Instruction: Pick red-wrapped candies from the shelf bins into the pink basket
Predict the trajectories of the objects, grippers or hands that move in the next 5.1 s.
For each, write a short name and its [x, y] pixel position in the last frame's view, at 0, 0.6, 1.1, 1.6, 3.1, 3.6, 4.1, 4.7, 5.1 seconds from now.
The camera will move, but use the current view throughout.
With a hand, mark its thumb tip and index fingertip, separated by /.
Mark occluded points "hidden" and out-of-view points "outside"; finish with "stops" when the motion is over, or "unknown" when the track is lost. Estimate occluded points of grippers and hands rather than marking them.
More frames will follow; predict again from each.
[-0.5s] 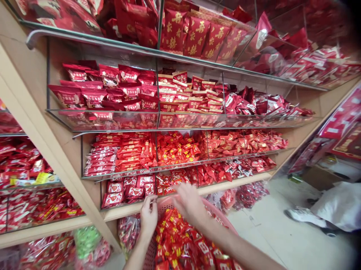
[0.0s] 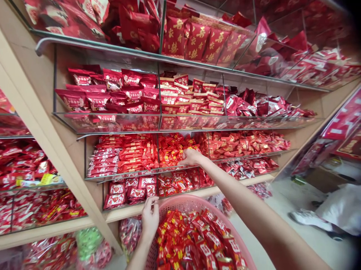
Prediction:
pink plastic basket: [199, 241] [199, 241] [199, 242] [199, 242] [199, 249] [200, 249] [198, 244] [197, 238] [195, 233]
right hand: [179, 165]/[184, 161] [182, 164]/[183, 162] [181, 167]/[185, 166] [185, 164]/[186, 165] [168, 256]/[167, 250] [165, 256]/[158, 250] [168, 226]/[167, 223] [187, 147]/[185, 144] [164, 138]/[168, 134]

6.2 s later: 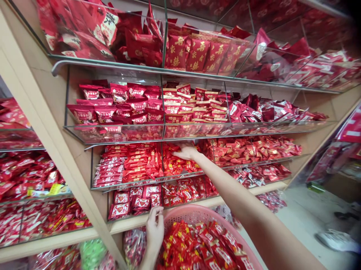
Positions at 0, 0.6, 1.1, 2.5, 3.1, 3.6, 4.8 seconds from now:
pink plastic basket: [203, 248] [205, 249] [204, 249] [206, 252] [209, 261] [208, 266] [210, 269]
small red and yellow candy: hidden hidden hidden hidden [206, 162] [171, 257] hidden
right hand: [173, 153]/[174, 144] [180, 162]/[180, 154] [181, 164]/[182, 150] [186, 157]/[189, 144] [200, 163]/[203, 154] [172, 269]/[165, 247] [178, 263]/[171, 235]

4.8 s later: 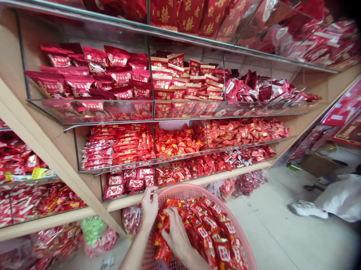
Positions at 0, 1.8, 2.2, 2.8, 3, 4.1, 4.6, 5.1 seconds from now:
pink plastic basket: [197, 234] [197, 234] [198, 234] [195, 231] [195, 229] [194, 224] [195, 227] [194, 228]
small red and yellow candy: hidden hidden hidden hidden hidden hidden [172, 139] [181, 169]
right hand: [170, 231]/[164, 210] [172, 261]/[169, 248] [171, 267]/[169, 249] [158, 243]/[157, 216] [161, 231]/[162, 210] [168, 141]/[168, 135] [169, 143]/[171, 136] [181, 175]/[182, 166]

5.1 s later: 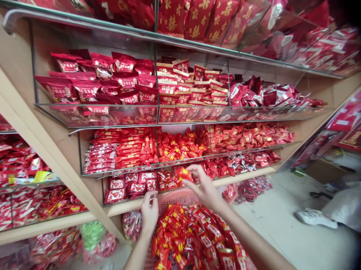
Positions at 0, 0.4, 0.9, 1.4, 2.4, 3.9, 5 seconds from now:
small red and yellow candy: [184, 175] [168, 228] hidden hidden hidden hidden hidden
right hand: [185, 181]/[186, 171] [168, 235]/[166, 225] [167, 224]/[166, 218] [169, 217]/[162, 210] [165, 157]/[167, 145] [163, 162]/[168, 160] [164, 162]/[176, 157]

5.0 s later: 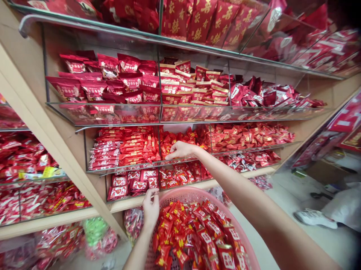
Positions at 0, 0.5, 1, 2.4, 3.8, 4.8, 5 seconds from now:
right hand: [166, 160]/[177, 155] [186, 186]/[187, 184] [181, 264]/[178, 254] [180, 261]/[179, 229] [173, 256]/[173, 229] [166, 155]/[174, 143] [165, 157]/[173, 143]

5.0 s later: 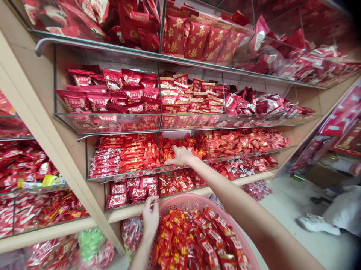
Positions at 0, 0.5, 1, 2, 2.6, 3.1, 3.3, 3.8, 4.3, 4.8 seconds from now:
pink plastic basket: [200, 241] [201, 241] [201, 245] [202, 253] [203, 254] [203, 253] stops
right hand: [165, 163]/[173, 150] [167, 164]/[171, 152] [169, 163]/[172, 159] [180, 252]/[181, 257] [169, 262]/[172, 261] [181, 249]/[181, 240] [182, 245]/[182, 237] [184, 232]/[181, 222] [182, 236]/[178, 222] [186, 240]/[179, 227]

